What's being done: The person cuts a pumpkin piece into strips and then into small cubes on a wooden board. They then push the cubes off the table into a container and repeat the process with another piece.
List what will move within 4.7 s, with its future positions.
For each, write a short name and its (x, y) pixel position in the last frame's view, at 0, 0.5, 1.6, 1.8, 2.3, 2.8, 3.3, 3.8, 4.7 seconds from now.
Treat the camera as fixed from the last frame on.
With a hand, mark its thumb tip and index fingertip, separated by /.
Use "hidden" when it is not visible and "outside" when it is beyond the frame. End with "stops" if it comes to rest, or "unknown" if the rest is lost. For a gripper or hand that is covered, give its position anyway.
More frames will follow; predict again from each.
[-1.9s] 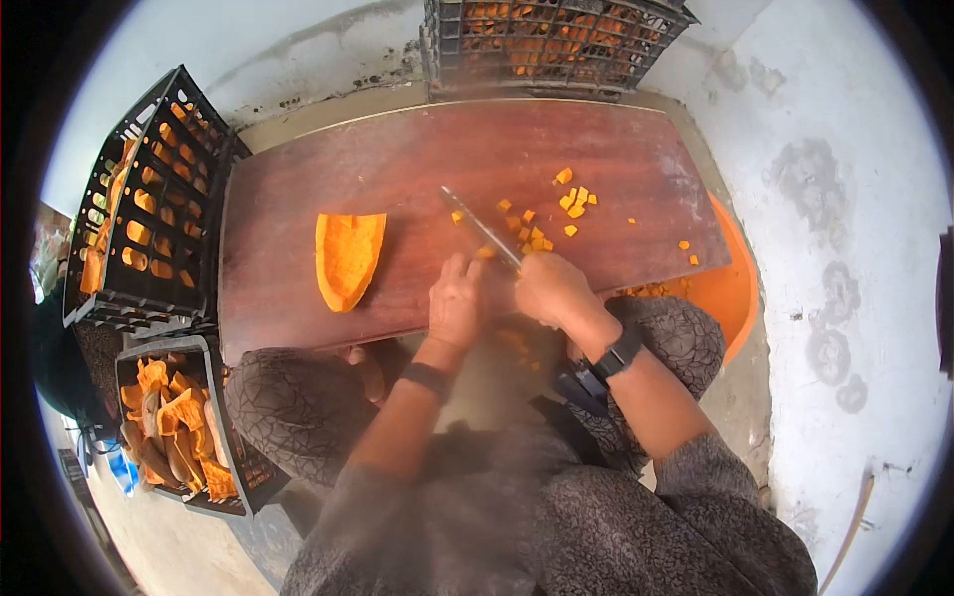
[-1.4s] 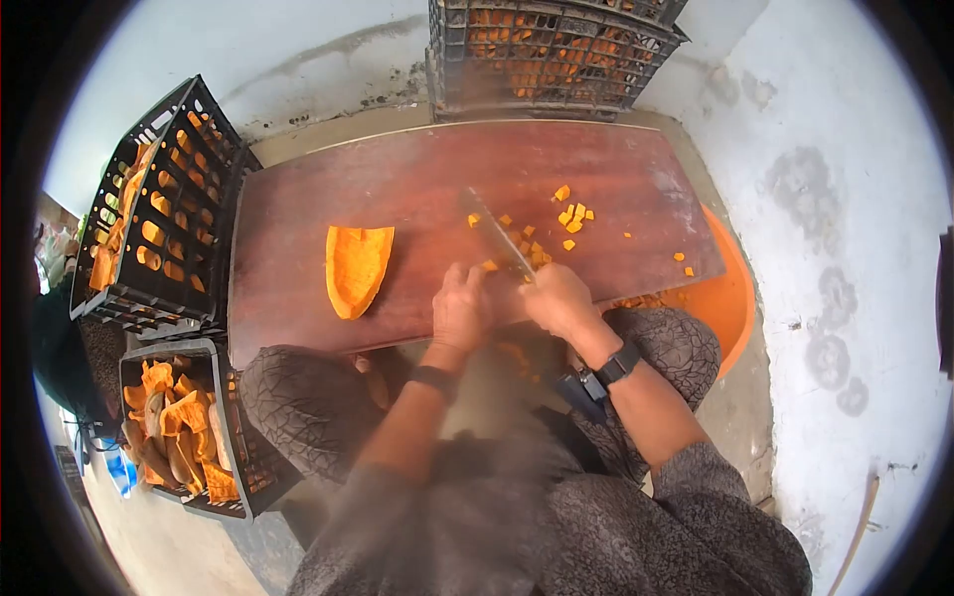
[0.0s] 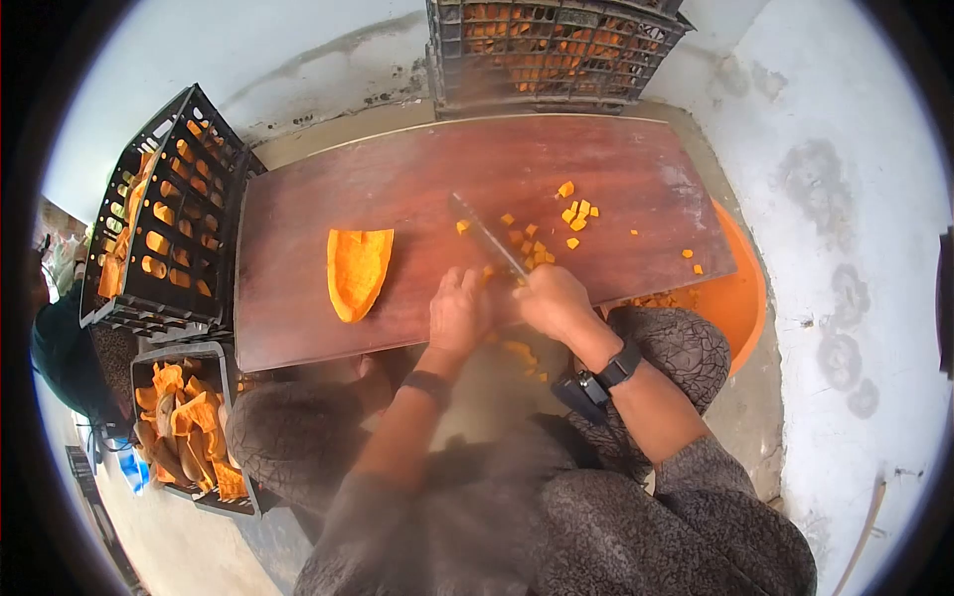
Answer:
steel cleaver: (493, 240) (486, 265) (492, 266) (491, 270) (490, 243) (487, 260) (476, 264) (498, 251) (473, 257)
small pumpkin strip: (487, 271) hidden hidden hidden hidden hidden hidden (479, 289) hidden
right hand: (522, 295)/(529, 297) (524, 316)/(533, 317) (520, 321)/(537, 323) (522, 325)/(540, 327) (524, 301)/(534, 311) (521, 316)/(534, 320) (515, 303)/(526, 304) (518, 305)/(531, 321) (523, 311)/(525, 316)

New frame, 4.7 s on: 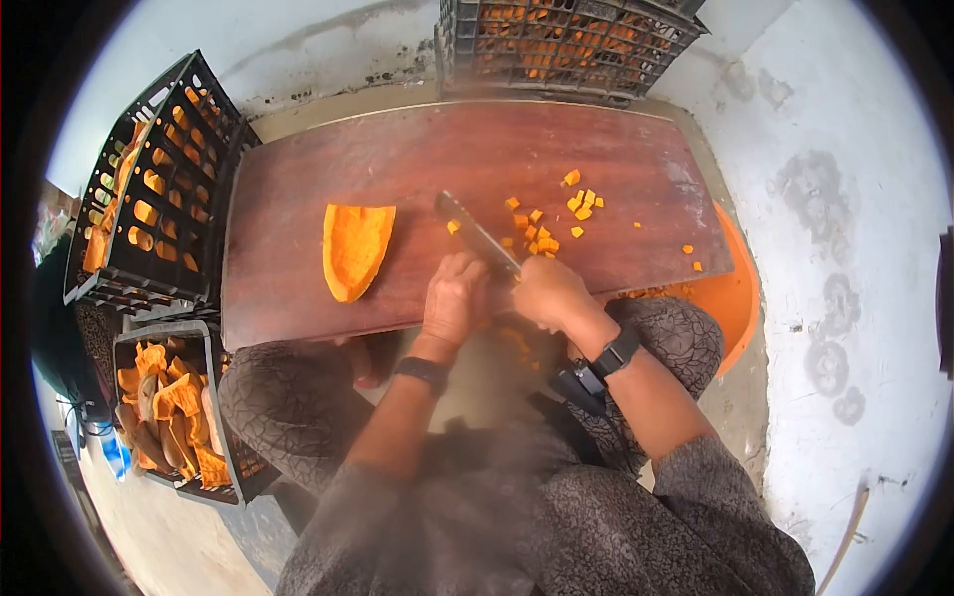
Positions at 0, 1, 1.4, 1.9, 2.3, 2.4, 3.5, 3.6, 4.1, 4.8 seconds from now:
steel cleaver: (480, 238) (494, 257) (485, 236) (501, 239) (497, 234) (507, 230) (479, 241) (474, 241) (470, 244) (422, 240)
large curved pumpkin piece: (355, 249) (355, 249) (355, 249) (355, 249) (358, 239) (359, 240) (384, 243) (383, 246) (394, 246) (404, 259)
left hand: (480, 277)/(486, 269) (475, 282)/(483, 273) (477, 277)/(483, 269) (477, 274)/(481, 259) (360, 248)/(341, 229) (346, 253)/(324, 235) (364, 260)/(345, 257) (355, 256)/(334, 252) (367, 265)/(349, 244) (372, 261)/(350, 243)
right hand: (530, 297)/(530, 302) (527, 309)/(544, 310) (528, 304)/(530, 310) (516, 300)/(532, 320) (519, 290)/(537, 309) (526, 282)/(545, 299) (505, 299)/(523, 315) (506, 300)/(525, 315) (502, 304)/(522, 320) (466, 287)/(496, 302)

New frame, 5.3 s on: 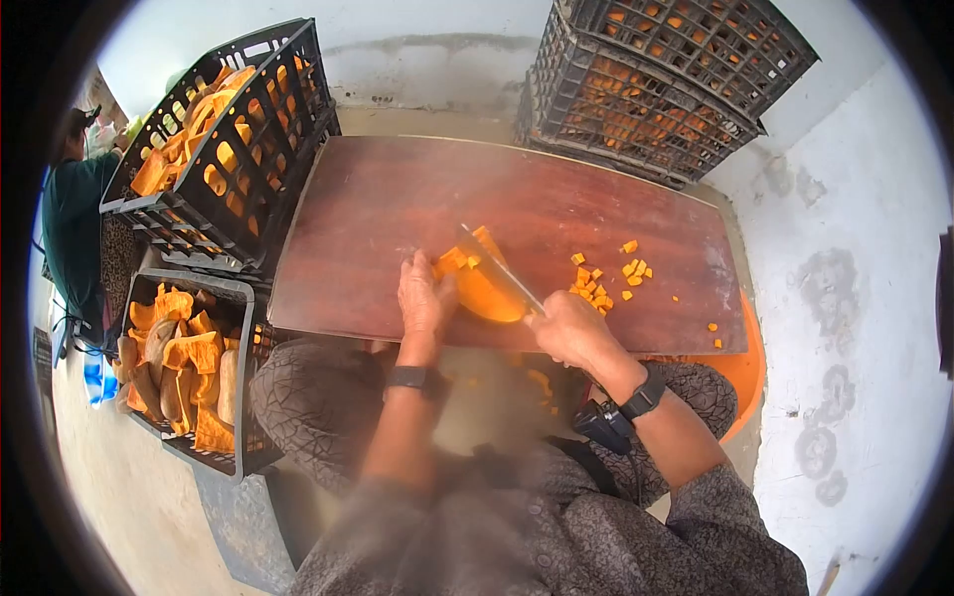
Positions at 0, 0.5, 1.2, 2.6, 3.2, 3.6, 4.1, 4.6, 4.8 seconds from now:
steel cleaver: (499, 270) (496, 268) (512, 278) (514, 279) (507, 268) (508, 267) (513, 263) (508, 262) (519, 273)
left hand: (446, 274)/(434, 260) (440, 241)/(438, 208) (492, 271)/(482, 257) (507, 207)/(488, 187) (493, 214)/(485, 196) (476, 290)/(464, 277) (503, 314)/(486, 288) (507, 317)/(512, 303) (508, 314)/(513, 296)
right hand: (530, 316)/(548, 332) (537, 315)/(552, 329) (547, 320)/(554, 325) (548, 326)/(546, 324) (546, 318)/(543, 314) (554, 316)/(553, 322) (554, 320)/(552, 329) (550, 320)/(552, 328) (568, 327)/(571, 338)

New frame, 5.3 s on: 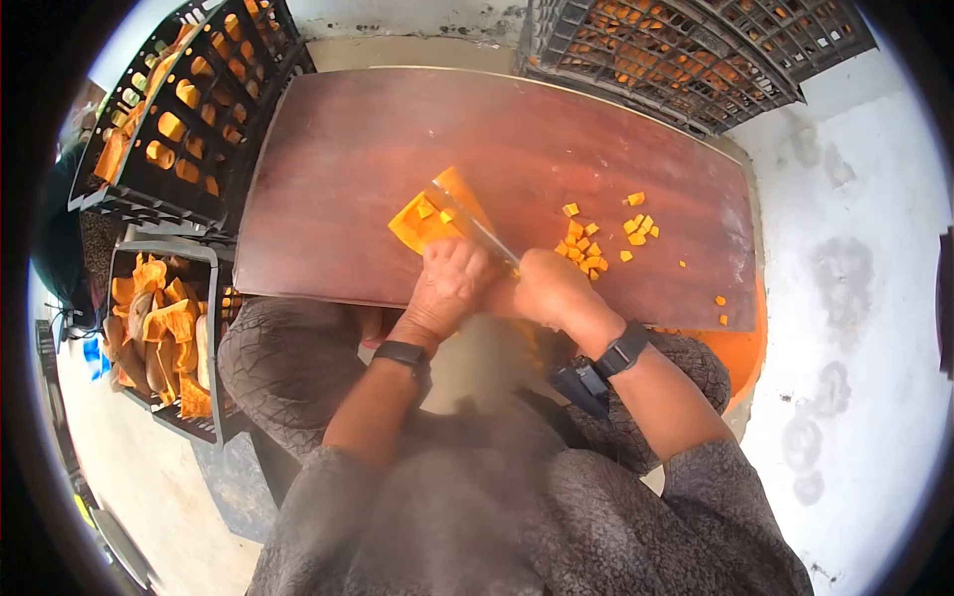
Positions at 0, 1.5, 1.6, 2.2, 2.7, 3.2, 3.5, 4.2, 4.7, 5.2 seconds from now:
steel cleaver: (475, 226) (469, 211) (472, 213) (458, 196) (470, 217) (469, 211) (477, 219) (483, 231) (500, 251) (470, 230)
large curved pumpkin piece: (440, 218) (458, 235) (461, 239) (457, 243) (461, 251) (457, 251) (464, 253) stops
left hand: (484, 274)/(488, 250) (430, 212)/(412, 194) (433, 213)/(415, 196) (431, 215)/(418, 195) (436, 218)/(425, 198) (441, 218)/(428, 209) (439, 220)/(430, 210) (445, 219)/(435, 208) (436, 221)/(421, 208) (437, 228)/(426, 217)
right hand: (533, 285)/(537, 294) (517, 279)/(513, 279) (520, 282)/(515, 280) (502, 260)/(496, 258) (504, 278)/(503, 281) (514, 274)/(507, 277) (515, 281)/(518, 283) (519, 292)/(520, 295) (553, 320)/(554, 332) (520, 298)/(520, 292)

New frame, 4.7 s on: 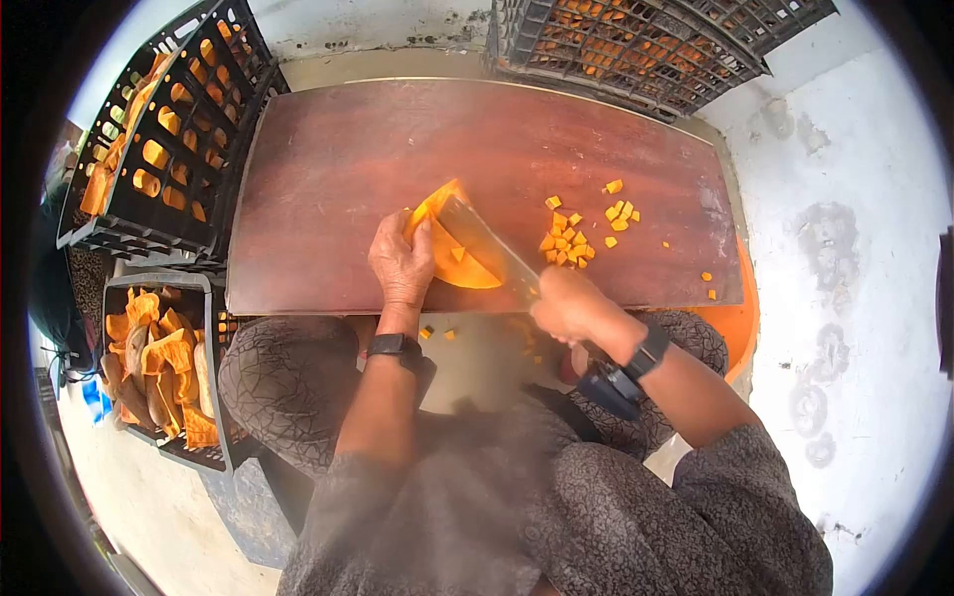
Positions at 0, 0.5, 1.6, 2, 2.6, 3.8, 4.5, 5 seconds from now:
steel cleaver: (489, 247) (458, 230) (493, 237) (552, 242) (568, 237) (578, 228) stops
large curved pumpkin piece: (453, 243) (452, 245) (390, 225) (383, 218) (361, 223) stops
tapered pumpkin wedge: hidden hidden (457, 214) (474, 218) (476, 210) (471, 213) (469, 206) (470, 219)
left hand: (424, 224)/(408, 214) (426, 231)/(415, 221) (348, 206)/(342, 207) (454, 246)/(450, 221) (498, 241)/(494, 226) (479, 227)/(467, 216) (508, 244)/(514, 232) (529, 257)/(533, 239)
right hand: (548, 308)/(549, 320) (513, 291)/(512, 285) (525, 301)/(537, 310) (555, 308)/(563, 323) (583, 292)/(585, 296) (581, 280)/(592, 306) (577, 284)/(582, 294) (578, 284)/(583, 295)

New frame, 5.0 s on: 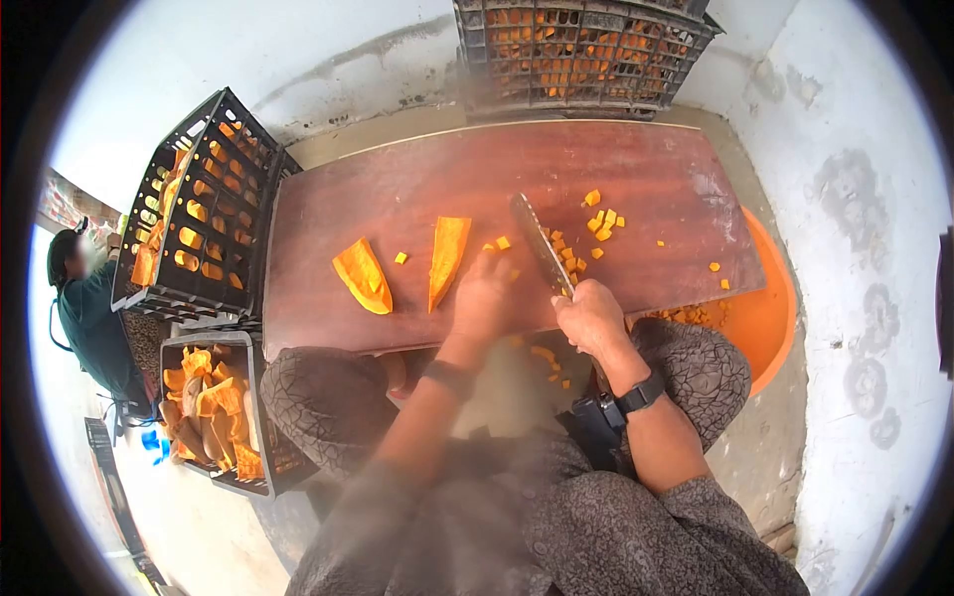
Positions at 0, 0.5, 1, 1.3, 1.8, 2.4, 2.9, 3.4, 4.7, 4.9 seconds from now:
steel cleaver: (543, 247) (544, 247) (545, 247) (538, 244) (477, 278) (492, 255) (485, 275) (478, 278) (467, 254) (465, 258)
tapered pumpkin wedge: (447, 258) (449, 246) (467, 263) (463, 267) (461, 267) (457, 264) (465, 266) (461, 268) (445, 287) (450, 289)
left hand: (508, 282)/(510, 266) (463, 266)/(454, 235) (460, 298)/(457, 267) (448, 304)/(440, 277) (447, 301)/(440, 282) (453, 297)/(441, 282) (453, 297)/(445, 278) (455, 295)/(444, 276) (438, 289)/(427, 272) (436, 293)/(427, 276)
right hand: (554, 300)/(566, 310) (554, 300)/(566, 310) (555, 302)/(567, 313) (551, 303)/(564, 313) (510, 329)/(531, 330) (513, 312)/(534, 320) (515, 326)/(540, 331) (517, 324)/(538, 325) (497, 299)/(516, 303) (498, 306)/(520, 315)

